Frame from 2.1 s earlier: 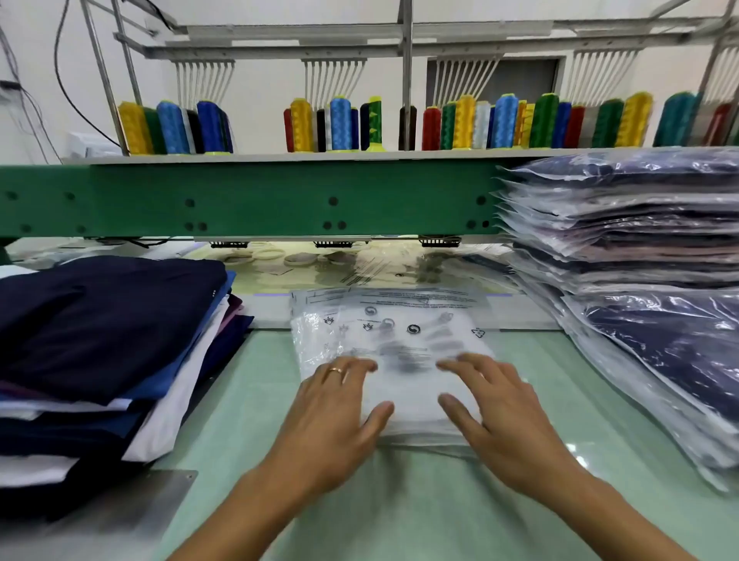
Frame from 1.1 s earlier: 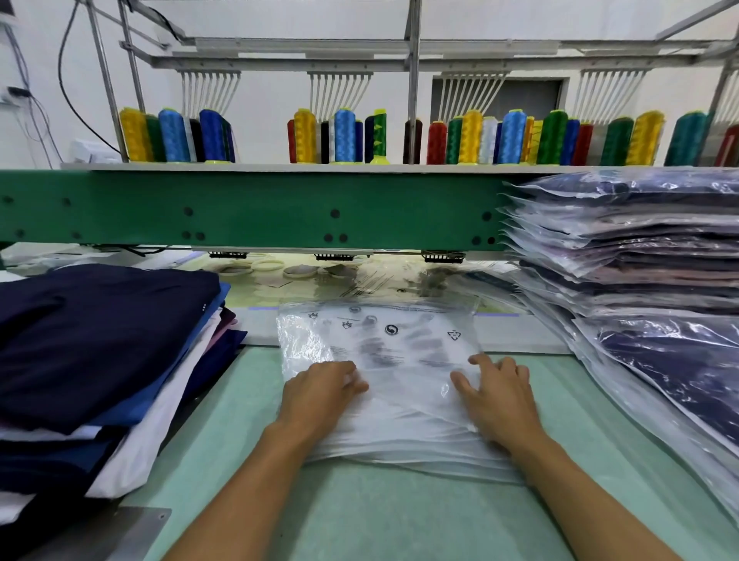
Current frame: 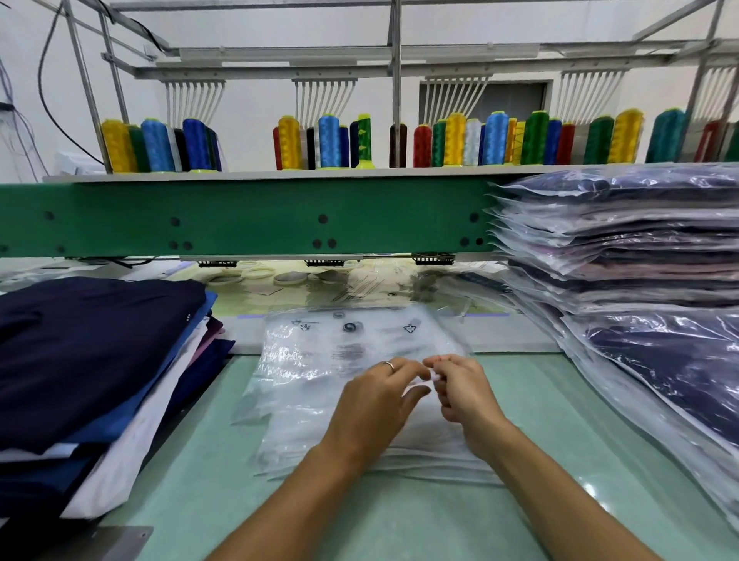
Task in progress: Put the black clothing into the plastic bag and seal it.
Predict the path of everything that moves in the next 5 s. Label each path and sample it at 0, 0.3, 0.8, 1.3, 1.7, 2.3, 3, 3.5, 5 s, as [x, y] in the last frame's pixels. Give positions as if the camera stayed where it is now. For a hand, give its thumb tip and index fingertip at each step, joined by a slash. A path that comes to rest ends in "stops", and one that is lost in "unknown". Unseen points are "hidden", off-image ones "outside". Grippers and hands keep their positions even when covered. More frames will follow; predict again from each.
dark navy-black folded garment: [83, 354] [83, 354] [83, 354] [83, 354] [83, 354] [83, 354] [83, 354] [83, 354] [44, 355]
clear plastic zip bag: [352, 368] [348, 369] [374, 367] [375, 367] [372, 371] [368, 375] [376, 376] [374, 385] [337, 371]
left hand: [427, 388]/[428, 374] [422, 383]/[420, 376] [332, 363]/[327, 364] [315, 374]/[315, 354] [326, 381]/[323, 383] [317, 359]/[327, 361] [301, 382]/[331, 329] [328, 394]/[337, 386] [105, 294]/[86, 321]
right hand: [437, 370]/[422, 370] [434, 380]/[422, 370] [473, 370]/[466, 353] [484, 369]/[478, 357] [472, 361]/[463, 362] [453, 377]/[431, 367] [473, 371]/[443, 330] [434, 386]/[432, 376] [101, 285]/[100, 303]

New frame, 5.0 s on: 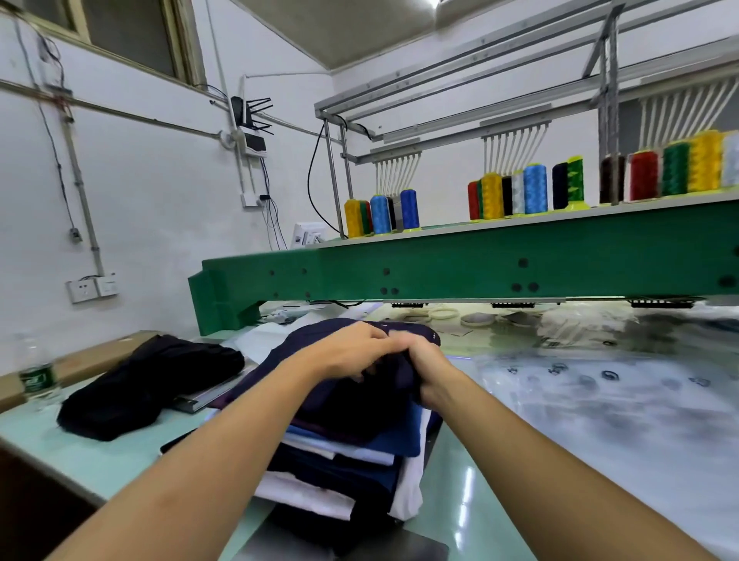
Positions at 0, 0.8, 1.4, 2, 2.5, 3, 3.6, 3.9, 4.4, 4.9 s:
dark navy-black folded garment: [352, 382] [373, 382] [389, 383] [460, 366] [713, 419] outside outside outside outside outside
clear plastic zip bag: [612, 434] [612, 434] [612, 434] [612, 434] [612, 434] [651, 454] [656, 452] [636, 458] [644, 443] [641, 436]
left hand: [399, 341]/[387, 361] [376, 326]/[374, 326] [398, 342]/[370, 349] [445, 330]/[451, 312] [644, 378]/[628, 376] [586, 440]/[569, 451] [594, 458]/[601, 437] [619, 441]/[594, 423] [593, 377]/[621, 368] [657, 424]/[634, 417]
right hand: [388, 332]/[381, 345] [403, 343]/[406, 330] [422, 352]/[425, 349] [480, 305]/[454, 316] [696, 377]/[707, 369] outside outside outside/[662, 397] outside/[675, 428] outside/[681, 418]

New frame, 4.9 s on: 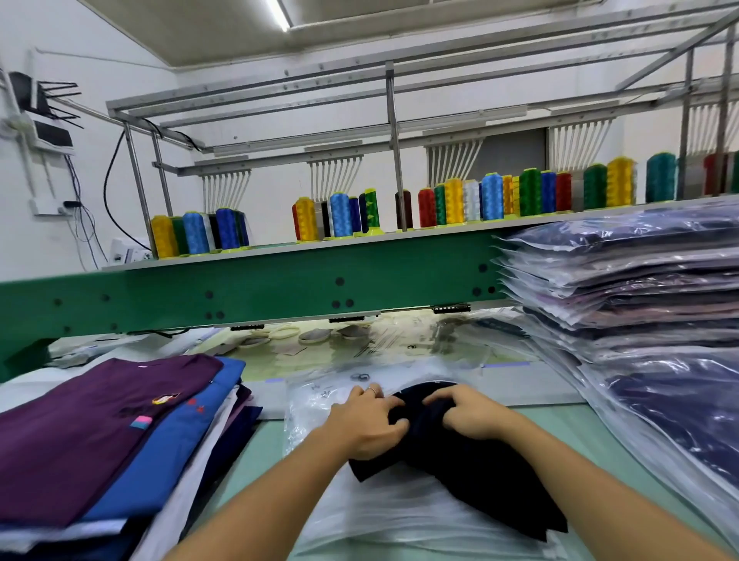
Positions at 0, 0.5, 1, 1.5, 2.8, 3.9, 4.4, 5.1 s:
dark navy-black folded garment: [456, 453] [459, 465] [450, 437] [457, 460] [411, 437] [401, 426] [375, 430] [363, 421]
clear plastic zip bag: [381, 434] [391, 441] [388, 437] [386, 436] [373, 418] [372, 418] [353, 413] [337, 414]
left hand: [401, 418]/[395, 414] [377, 442]/[355, 413] [430, 442]/[415, 404] [381, 436]/[394, 422] [393, 371]/[411, 359] [340, 440]/[362, 388] [318, 439]/[351, 383] [311, 436]/[331, 380]
right hand: [455, 420]/[424, 408] [457, 465]/[441, 432] [456, 399]/[429, 393] [458, 444]/[423, 430] [399, 390]/[393, 389] [415, 381]/[411, 389] [358, 405]/[363, 405] [371, 391]/[366, 392]

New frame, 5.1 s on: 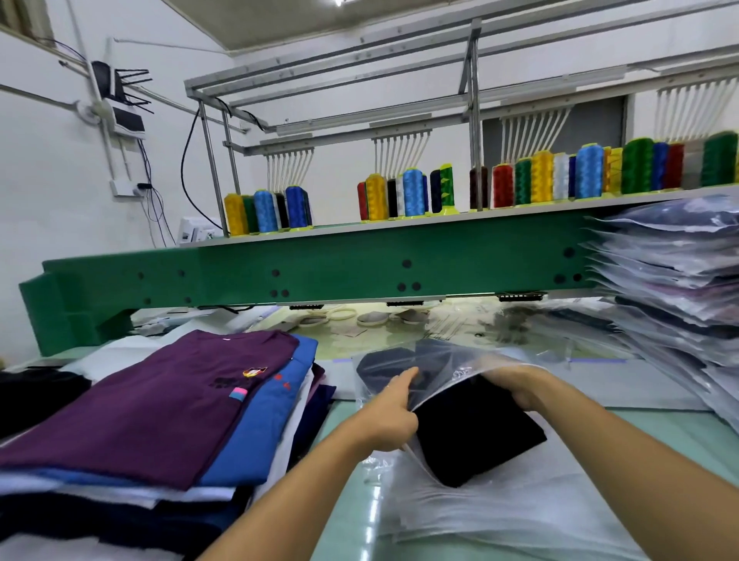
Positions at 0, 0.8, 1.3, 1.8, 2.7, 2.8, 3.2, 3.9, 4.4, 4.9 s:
dark navy-black folded garment: [450, 411] [462, 413] [449, 416] [455, 412] [454, 401] [463, 394] [486, 414] [488, 434] [490, 442] [480, 437]
clear plastic zip bag: [439, 403] [462, 408] [450, 411] [460, 410] [461, 398] [472, 392] [496, 414] [502, 443] [501, 444] [479, 434]
left hand: [401, 422]/[416, 365] [404, 433]/[413, 375] [401, 442]/[404, 385] [395, 464]/[421, 415] [393, 431]/[414, 412] [391, 422]/[412, 403] [409, 456]/[433, 449] [396, 514]/[404, 507] [416, 407]/[416, 404] [467, 380]/[453, 358]
right hand: [459, 379]/[453, 380] [406, 436]/[396, 408] [413, 421]/[401, 422] [513, 444]/[487, 404] [571, 425]/[566, 427] [584, 423]/[574, 424] [634, 487]/[624, 478] [643, 534]/[611, 531] [578, 405]/[586, 429] [472, 376]/[472, 353]

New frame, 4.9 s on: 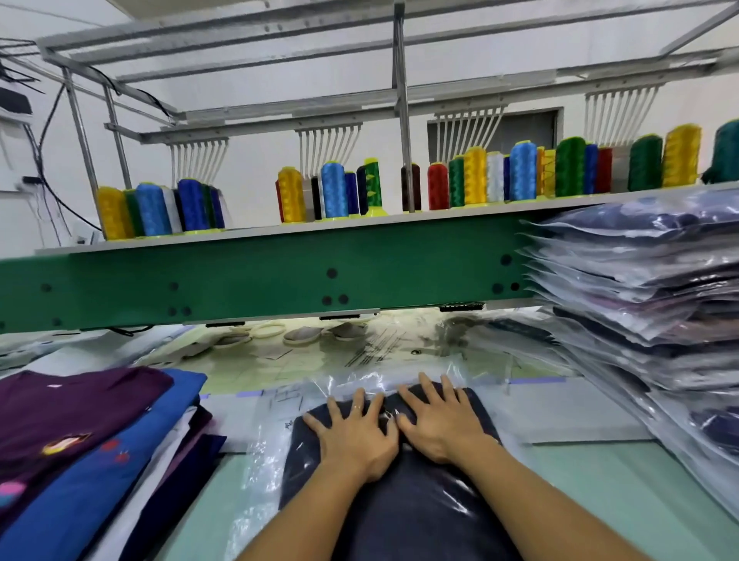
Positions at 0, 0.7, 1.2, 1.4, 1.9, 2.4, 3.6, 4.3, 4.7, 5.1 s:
dark navy-black folded garment: [398, 486] [398, 486] [398, 486] [398, 486] [398, 486] [426, 497] [429, 496] [386, 465] [385, 459] [384, 457]
clear plastic zip bag: [393, 480] [393, 480] [393, 480] [393, 480] [393, 490] [421, 493] [424, 490] [383, 462] [382, 456] [380, 454]
left hand: [391, 418]/[378, 388] [356, 413]/[317, 387] [380, 526]/[362, 475] [372, 543]/[340, 486] [304, 548]/[259, 529] outside/[336, 541] [294, 520]/[265, 527] [256, 508]/[232, 519] [253, 511]/[226, 531] [242, 513]/[217, 540]
right hand: [398, 413]/[400, 381] [445, 404]/[458, 372] [391, 547]/[392, 487] [416, 557]/[431, 486] [454, 522]/[470, 471] outside/[419, 502] outside [449, 521]/[470, 539] [481, 510]/[502, 523] [500, 499]/[524, 509]

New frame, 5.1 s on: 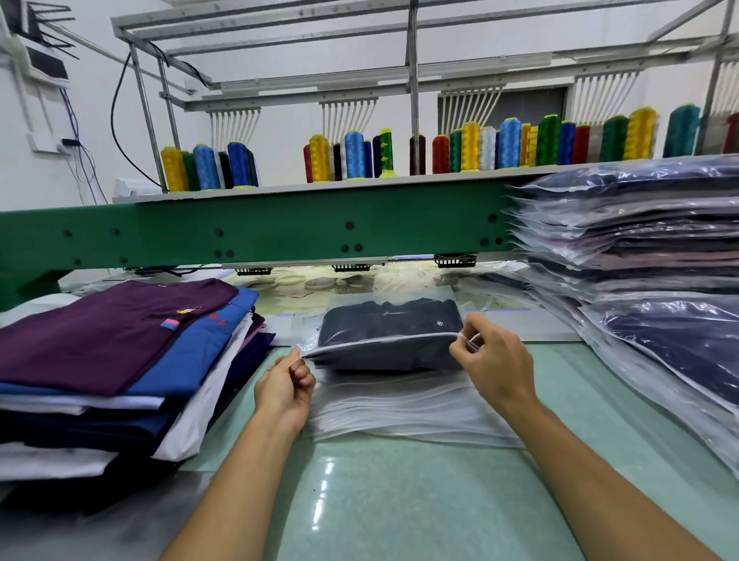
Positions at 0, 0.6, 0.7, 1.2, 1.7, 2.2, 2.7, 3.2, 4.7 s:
dark navy-black folded garment: [389, 338] [385, 338] [383, 338] [393, 339] [389, 332] [408, 269] [486, 263] [681, 324] outside
clear plastic zip bag: [387, 337] [383, 335] [381, 335] [391, 337] [388, 332] [408, 269] [485, 263] [676, 320] outside
left hand: [300, 354]/[289, 361] [286, 355]/[281, 361] [285, 357]/[276, 365] [327, 320]/[338, 340] [345, 324]/[339, 306] [372, 243]/[380, 228] [435, 233]/[442, 212] [571, 294]/[570, 259] outside/[687, 314]
right hand: [461, 342]/[474, 343] [462, 335]/[473, 341] [463, 334]/[473, 340] [455, 338]/[464, 341] [429, 334]/[425, 332] [448, 301]/[441, 326] [541, 296]/[549, 307] outside outside

